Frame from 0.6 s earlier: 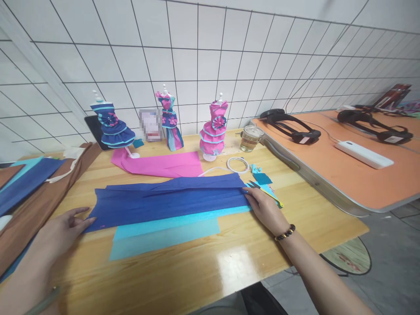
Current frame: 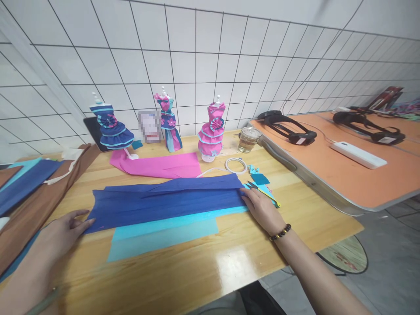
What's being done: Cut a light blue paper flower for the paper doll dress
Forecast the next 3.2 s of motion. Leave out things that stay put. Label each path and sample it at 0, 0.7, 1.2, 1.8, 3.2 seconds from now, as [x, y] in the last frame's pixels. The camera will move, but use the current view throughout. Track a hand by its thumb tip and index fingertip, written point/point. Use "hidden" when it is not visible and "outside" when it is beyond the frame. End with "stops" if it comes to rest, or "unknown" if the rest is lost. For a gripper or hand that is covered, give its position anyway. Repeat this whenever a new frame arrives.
right hand: [245, 198]/[239, 192] [237, 206]/[224, 202] [237, 208]/[224, 202] [197, 248]/[193, 217] [232, 232]/[232, 207]

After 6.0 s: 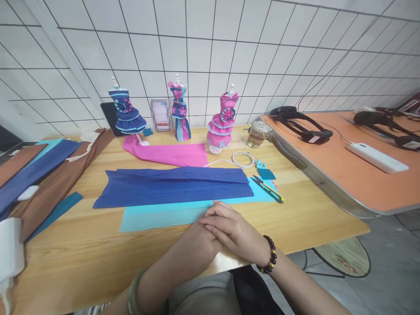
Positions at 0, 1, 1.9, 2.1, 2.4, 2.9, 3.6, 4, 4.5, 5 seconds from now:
right hand: [210, 227]/[199, 223] [232, 214]/[232, 194] [225, 217]/[224, 196] [240, 215]/[240, 195] [233, 215]/[234, 195] [227, 216]/[227, 196] [228, 211]/[229, 193] [217, 215]/[217, 195] unknown

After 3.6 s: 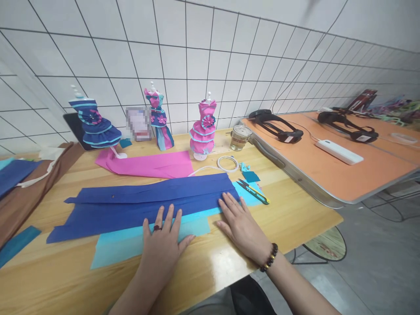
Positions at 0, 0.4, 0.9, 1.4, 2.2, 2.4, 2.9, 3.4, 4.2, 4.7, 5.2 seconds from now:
yellow and green thread snips: [253, 192] [253, 192] [253, 192] [253, 192] [250, 188] [252, 188] [255, 193] [236, 216] [248, 210] [247, 214] [245, 214]
right hand: [217, 222]/[217, 201] [206, 228]/[205, 205] unknown

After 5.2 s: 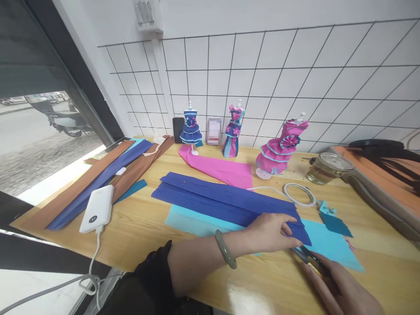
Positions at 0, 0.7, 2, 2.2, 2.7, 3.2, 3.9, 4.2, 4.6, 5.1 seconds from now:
yellow and green thread snips: [316, 264] [312, 262] [308, 262] [308, 262] [307, 261] stops
left hand: [306, 249]/[300, 225] [304, 262]/[296, 225] [260, 223]/[269, 211] [260, 216]/[264, 213] [256, 210]/[252, 209] [256, 211]/[249, 197] [246, 201]/[249, 199] [242, 200]/[250, 198] [245, 194]/[234, 201] unknown

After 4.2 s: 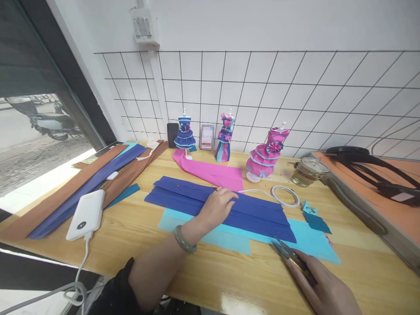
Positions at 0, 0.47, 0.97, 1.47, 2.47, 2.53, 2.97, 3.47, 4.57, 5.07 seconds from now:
long teal paper strip: [123, 193] [123, 193] [123, 193] [123, 193] [123, 193] [123, 193] [123, 193] [123, 193] [120, 201] [165, 199]
left hand: [233, 201]/[240, 199] [235, 195]/[226, 203] unknown

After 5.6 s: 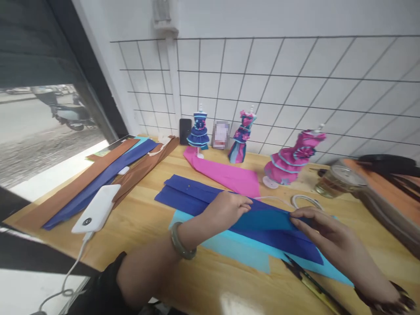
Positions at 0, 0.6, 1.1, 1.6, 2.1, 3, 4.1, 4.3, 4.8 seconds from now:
long teal paper strip: [264, 219] [280, 255] [276, 249] [265, 223] [264, 220] [268, 226] [269, 236] [271, 242] [274, 241]
small teal paper piece: [348, 242] [348, 242] [348, 242] [348, 242] [344, 240] [285, 218] [283, 217] [281, 212] [276, 211]
left hand: [249, 211]/[256, 208] [278, 214]/[276, 204] [286, 251]/[268, 241] [275, 216]/[272, 213] [272, 215]/[270, 215] [275, 211]/[278, 216] [283, 230]/[280, 229] [284, 229]/[281, 235] [277, 212]/[266, 219]
right hand: [294, 226]/[290, 219] [296, 237]/[285, 231] [295, 218]/[285, 211] [360, 227]/[356, 221] [357, 242]/[348, 228] [297, 220]/[289, 204] [291, 219]/[283, 215] [285, 223]/[275, 216] [280, 226]/[275, 212]

